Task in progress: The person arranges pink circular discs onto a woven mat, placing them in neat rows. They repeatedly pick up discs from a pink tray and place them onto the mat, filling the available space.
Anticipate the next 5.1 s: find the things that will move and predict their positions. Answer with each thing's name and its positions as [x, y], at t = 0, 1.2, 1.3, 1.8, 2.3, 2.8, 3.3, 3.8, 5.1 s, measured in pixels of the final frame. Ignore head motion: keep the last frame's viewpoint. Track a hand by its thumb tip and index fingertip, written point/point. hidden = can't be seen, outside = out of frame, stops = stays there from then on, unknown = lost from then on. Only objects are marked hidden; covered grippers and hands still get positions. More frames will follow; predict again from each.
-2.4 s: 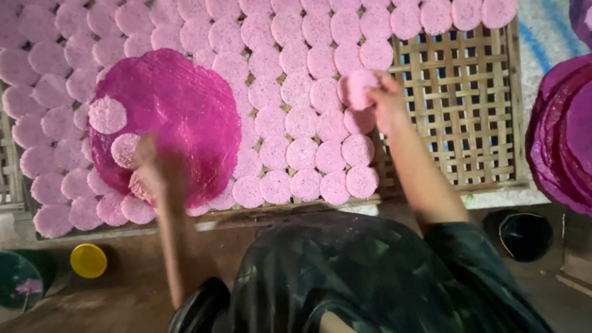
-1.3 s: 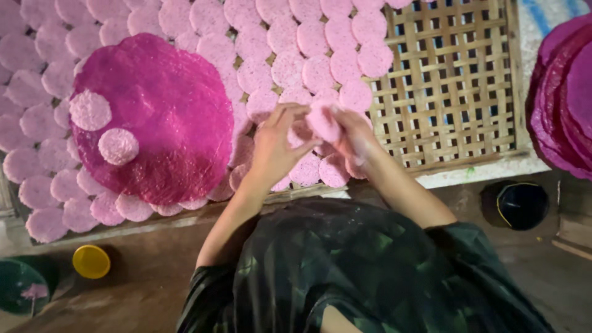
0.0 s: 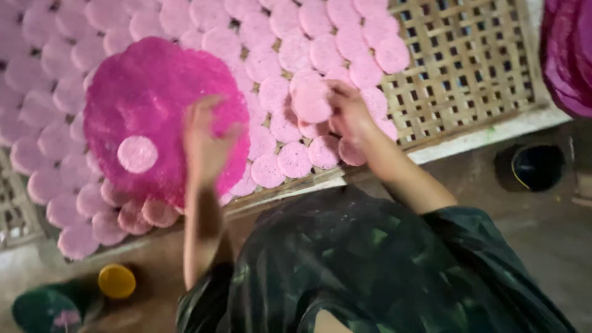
magenta round sheet: [165, 120] [165, 120] [165, 120] [96, 140] [378, 69] [580, 69] hidden hidden hidden
pink disc: [312, 100] [334, 94] [334, 94] [334, 94] hidden hidden hidden hidden hidden
pink disc: [137, 154] [327, 128] [339, 125] [309, 126] hidden hidden hidden hidden hidden
left hand: [224, 121]/[218, 103] [280, 137]/[262, 112] [247, 124]/[217, 103] [167, 122]/[166, 117] [278, 154]/[270, 130] [255, 177]/[248, 161] [232, 270]/[216, 263] outside outside
right hand: [332, 93]/[325, 84] [333, 124]/[329, 115] [342, 121]/[341, 111] [326, 121]/[327, 102] [448, 55]/[454, 36] outside [248, 114]/[243, 99] [172, 163]/[165, 154] [113, 180]/[111, 179]

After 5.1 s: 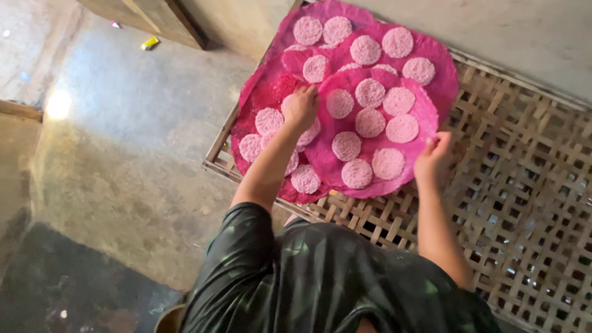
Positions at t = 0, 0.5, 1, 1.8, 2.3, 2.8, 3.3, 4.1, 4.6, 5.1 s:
magenta round sheet: [372, 131] [336, 137] [243, 170] [211, 184] [256, 239] outside outside outside stops
pink disc: [402, 128] [402, 128] [402, 128] [402, 128] [402, 128] [402, 128] [402, 128] outside outside outside
pink disc: [388, 164] [388, 164] [388, 164] [388, 164] [388, 164] [388, 164] [388, 164] [388, 164] [388, 164] outside
left hand: [318, 97]/[314, 92] [269, 95]/[273, 87] [212, 167]/[200, 158] [188, 178]/[176, 176] [202, 147]/[201, 135] [420, 177]/[429, 169] outside outside outside outside
right hand: [430, 139]/[433, 138] [427, 115]/[424, 118] [312, 160]/[318, 145] [282, 170]/[291, 168] [301, 188]/[303, 167] [502, 290]/[521, 272] outside outside outside outside

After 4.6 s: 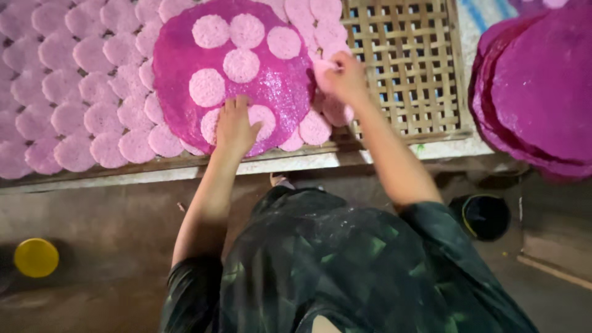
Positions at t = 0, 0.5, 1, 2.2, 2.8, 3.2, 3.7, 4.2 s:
pink disc: [326, 74] [308, 152] [256, 206] stops
pink disc: [260, 122] [255, 145] [329, 57] [300, 43] stops
pink disc: [246, 31] [246, 31] [207, 61] [338, 35] [330, 36] stops
pink disc: [211, 31] [211, 31] [211, 31] [172, 77] [334, 60] [365, 38] [365, 32] [365, 32]
pink disc: [284, 43] [284, 43] [284, 43] [284, 43] [284, 43] [239, 99] [356, 56] [407, 26]
pink disc: [241, 65] [241, 65] [241, 65] [241, 65] [241, 65] [241, 65] [241, 65] [178, 124]
left hand: [261, 127]/[249, 105] [260, 141]/[254, 130] [229, 73]/[215, 51] [174, 82]/[148, 70] [251, 95]/[235, 67] [240, 97]/[233, 87] [248, 105]/[235, 80] [178, 124]/[168, 103]
right hand: [328, 75]/[329, 71] [335, 142]/[341, 128] [335, 59]/[333, 47] [340, 34]/[348, 18] [335, 54]/[336, 39] [370, 36]/[382, 16] [364, 56]/[365, 38] [408, 28]/[422, 6]

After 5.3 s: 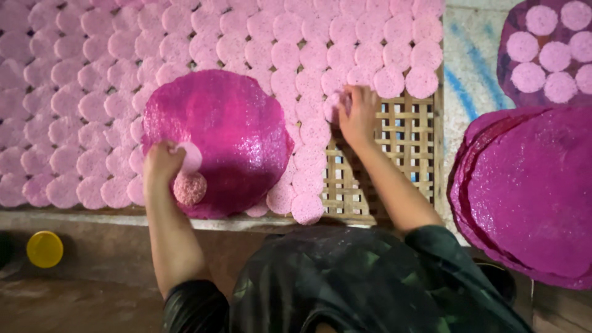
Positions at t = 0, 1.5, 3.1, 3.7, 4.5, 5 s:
pink disc: [188, 157] [365, 99] stops
pink disc: [190, 188] [299, 161] [392, 96] stops
pink disc: hidden hidden hidden [343, 134] [421, 95] [421, 95]
pink disc: hidden hidden [236, 112] [236, 112] [321, 138] [339, 127]
left hand: [180, 150]/[172, 145] [296, 169]/[281, 152] [237, 139]/[227, 125] [281, 140]/[274, 124] [309, 143]/[303, 127] [249, 142]/[246, 126]
right hand: [338, 105]/[342, 93] [309, 145]/[297, 145] unknown

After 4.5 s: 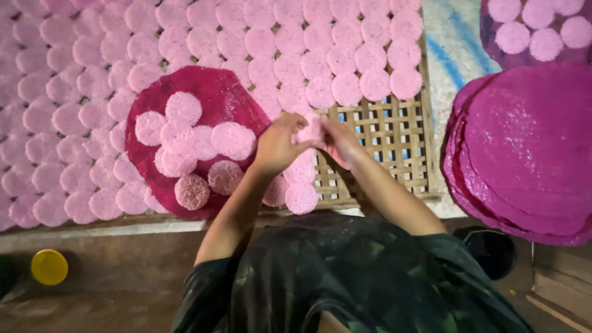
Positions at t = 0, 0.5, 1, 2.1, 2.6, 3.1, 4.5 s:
pink disc: [310, 130] [324, 116] [334, 108] stops
pink disc: [228, 139] [234, 138] [300, 155] [337, 135] stops
pink disc: [241, 144] [241, 144] [241, 144] [336, 165] [340, 162] stops
pink disc: [225, 177] [225, 177] [225, 177] [225, 177] [256, 167] [355, 123] [358, 106]
pink disc: [183, 109] [183, 109] [183, 109] [183, 109] [183, 109] [183, 109] [377, 111]
left hand: [298, 136]/[290, 120] [238, 141]/[232, 125] [294, 157]/[289, 143] [259, 163]/[251, 139] [257, 172]/[253, 167] [230, 104]/[212, 85] [185, 140]/[179, 128]
right hand: [328, 117]/[312, 125] [334, 113]/[336, 97] [312, 143]/[303, 141] [343, 171]/[344, 158] [350, 164]/[355, 151] [355, 124]/[355, 110] [381, 114]/[391, 98]

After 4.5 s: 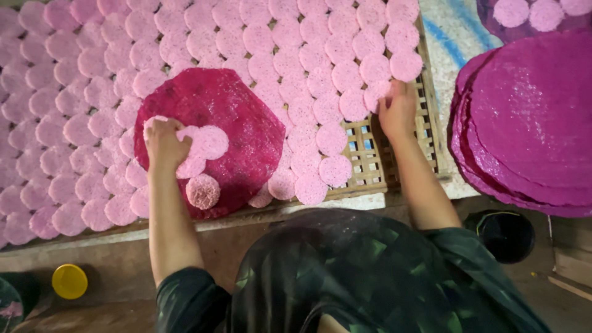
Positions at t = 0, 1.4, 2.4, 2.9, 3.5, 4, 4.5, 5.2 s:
pink disc: [157, 130] [414, 78] stops
pink disc: hidden [251, 113] [361, 120] stops
pink disc: [212, 142] [212, 142] [311, 155] [365, 145] [366, 153] stops
pink disc: [191, 162] [191, 162] [191, 162] [192, 143] [288, 155] [385, 114] [388, 118] [388, 118]
pink disc: hidden hidden hidden hidden [180, 151] [180, 151] [179, 152] [300, 130]
left hand: [185, 138]/[178, 127] [251, 128]/[246, 120] [302, 158]/[297, 148] [186, 152]/[168, 134] [277, 160]/[270, 142] [180, 164]/[161, 150] [175, 151]/[156, 138] [222, 163]/[208, 142]
right hand: [383, 98]/[393, 80] [304, 125]/[293, 125] [328, 150]/[318, 149] [368, 145]/[374, 132] [313, 147]/[302, 144] [390, 115]/[398, 98] [306, 146]/[301, 136] [365, 117]/[362, 112]

